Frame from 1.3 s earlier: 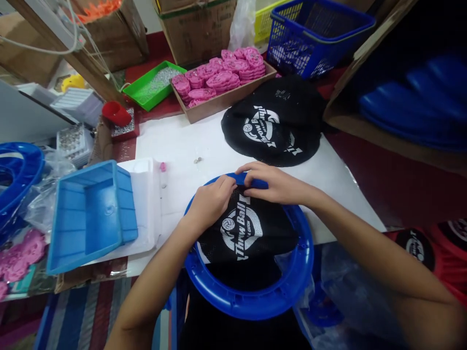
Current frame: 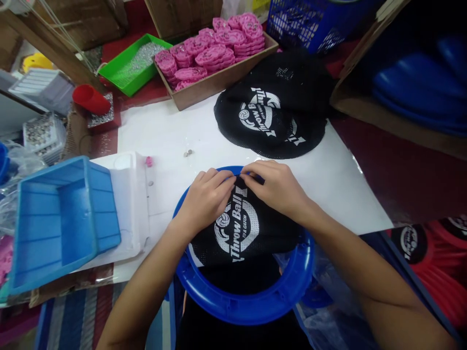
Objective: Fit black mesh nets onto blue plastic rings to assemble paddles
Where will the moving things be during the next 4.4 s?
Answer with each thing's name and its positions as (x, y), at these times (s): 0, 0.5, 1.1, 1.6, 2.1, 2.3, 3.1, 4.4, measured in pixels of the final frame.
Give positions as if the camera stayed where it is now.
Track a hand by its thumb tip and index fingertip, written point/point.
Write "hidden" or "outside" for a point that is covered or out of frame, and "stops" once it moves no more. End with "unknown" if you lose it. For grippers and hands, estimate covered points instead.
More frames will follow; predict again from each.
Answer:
blue plastic ring: (244, 245) (244, 245) (243, 245) (227, 221) (224, 210) (221, 215) (224, 231) (228, 225)
black mesh net with white logo: (241, 226) (241, 225) (239, 225) (227, 213) (221, 197) (219, 203) (221, 222) (225, 219)
left hand: (230, 186)/(235, 182) (232, 185)/(233, 182) (225, 185)/(233, 181) (217, 193)/(220, 194) (228, 234)/(228, 228) (230, 235)/(228, 232) (234, 268)/(241, 266) (231, 272)/(240, 273)
right hand: (244, 174)/(240, 180) (246, 176)/(245, 182) (247, 177)/(236, 181) (252, 254)/(247, 250) (241, 231)/(236, 230) (241, 227)/(236, 231) (248, 260)/(239, 266) (256, 270)/(249, 269)

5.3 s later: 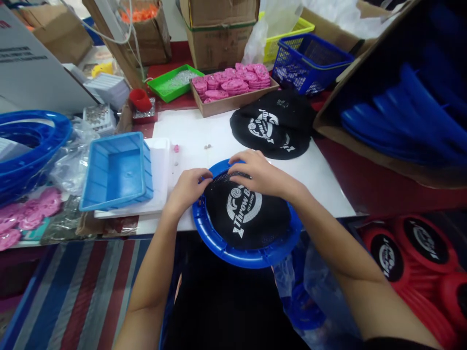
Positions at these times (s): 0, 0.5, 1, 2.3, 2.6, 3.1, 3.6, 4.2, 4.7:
blue plastic ring: (247, 213) (250, 210) (257, 211) (255, 213) stops
black mesh net with white logo: (246, 207) (248, 203) (255, 202) stops
left hand: (211, 179)/(215, 180) (212, 177)/(213, 175) (219, 173)/(224, 174) (226, 167)/(229, 170) (225, 168)/(228, 171) (234, 167)/(235, 168) stops
right hand: (233, 177)/(230, 178) (224, 173)/(224, 176) (232, 167)/(233, 170) (232, 165)/(231, 169) (233, 166)/(231, 169) (244, 168)/(241, 168) (249, 166)/(250, 169) stops

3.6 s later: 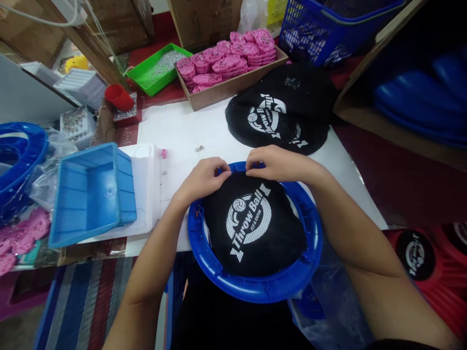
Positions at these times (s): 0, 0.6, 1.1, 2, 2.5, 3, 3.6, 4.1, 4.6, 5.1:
blue plastic ring: (255, 232) (255, 232) (255, 232) (256, 231) (255, 232) (254, 235) (248, 230) (248, 229) (247, 231) (244, 231)
black mesh net with white logo: (252, 222) (252, 220) (252, 220) (253, 220) (252, 221) (251, 224) (244, 221) (245, 219) (244, 221) (239, 221)
left hand: (228, 172)/(230, 176) (229, 169)/(230, 173) (230, 170)/(229, 174) (230, 171)/(230, 175) (241, 167)/(242, 170) (232, 173)/(233, 177) (230, 168)/(232, 171) (229, 168)/(230, 172) (229, 170)/(231, 173) (224, 171)/(228, 175)
right hand: (247, 173)/(248, 176) (247, 167)/(250, 173) (247, 168)/(251, 172) (247, 168)/(251, 172) (247, 167)/(250, 171) (250, 167)/(250, 172) (235, 168)/(236, 172) (237, 166)/(239, 171) (238, 169)/(240, 172) (238, 169)/(236, 170)

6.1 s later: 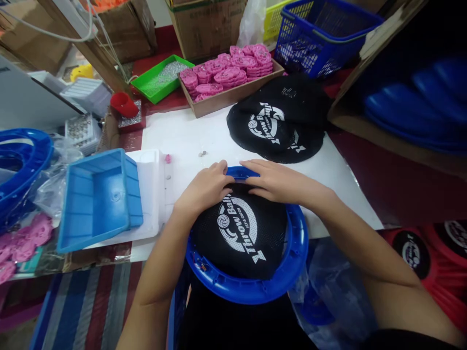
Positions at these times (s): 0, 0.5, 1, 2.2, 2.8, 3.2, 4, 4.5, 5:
blue plastic ring: (246, 235) (249, 245) (249, 245) (250, 245) (249, 245) (249, 245) (248, 244) (247, 239) (248, 239)
black mesh net with white logo: (239, 227) (244, 236) (243, 234) (244, 234) (243, 235) (244, 236) (243, 235) (243, 229) (244, 230)
left hand: (230, 190)/(233, 186) (235, 189)/(233, 192) (233, 179)/(238, 183) (231, 184)/(240, 188) (237, 186)/(239, 188) (239, 184)/(240, 187) (237, 186)/(239, 189) (218, 192)/(218, 188) (241, 179)/(242, 183)
right hand: (250, 192)/(240, 186) (266, 188)/(264, 196) (262, 185)/(257, 188) (268, 187)/(258, 195) (270, 184)/(256, 189) (250, 183)/(249, 189) (258, 187)/(259, 187) (255, 186)/(251, 183) (256, 184)/(257, 187)

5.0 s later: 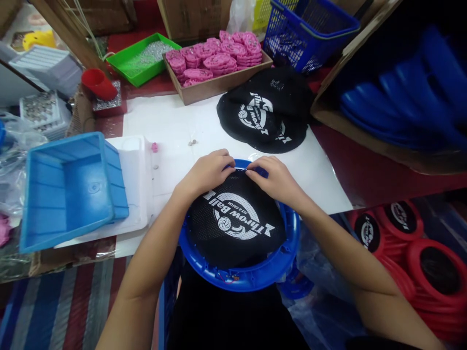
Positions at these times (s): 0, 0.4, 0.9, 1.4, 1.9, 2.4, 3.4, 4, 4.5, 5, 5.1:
left hand: (232, 168)/(232, 172) (233, 169)/(233, 171) (232, 165)/(230, 167) (233, 163)/(231, 166) (234, 166)/(235, 168) (226, 173)/(223, 176) (234, 170)/(236, 173) stops
right hand: (247, 172)/(248, 174) (249, 168)/(251, 173) (249, 167)/(252, 172) (250, 166)/(252, 170) (250, 167)/(251, 171) (249, 176)/(238, 176) (242, 170)/(242, 174) (244, 172)/(246, 175) stops

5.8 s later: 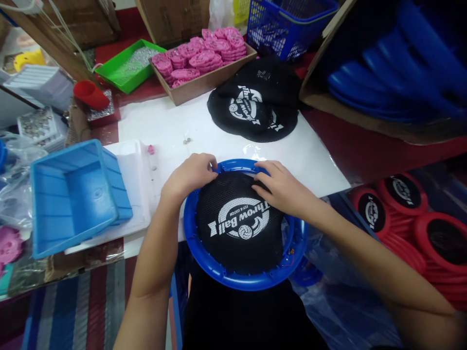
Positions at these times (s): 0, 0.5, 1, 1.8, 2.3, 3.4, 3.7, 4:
left hand: (213, 174)/(216, 175) (229, 180)/(231, 178) (226, 172)/(229, 176) (228, 171)/(230, 171) (226, 166)/(232, 167) (226, 169)/(231, 174) (229, 169)/(231, 175) (233, 167)/(230, 174)
right hand: (254, 186)/(250, 186) (250, 181)/(247, 182) (249, 176)/(253, 178) (251, 166)/(251, 172) stops

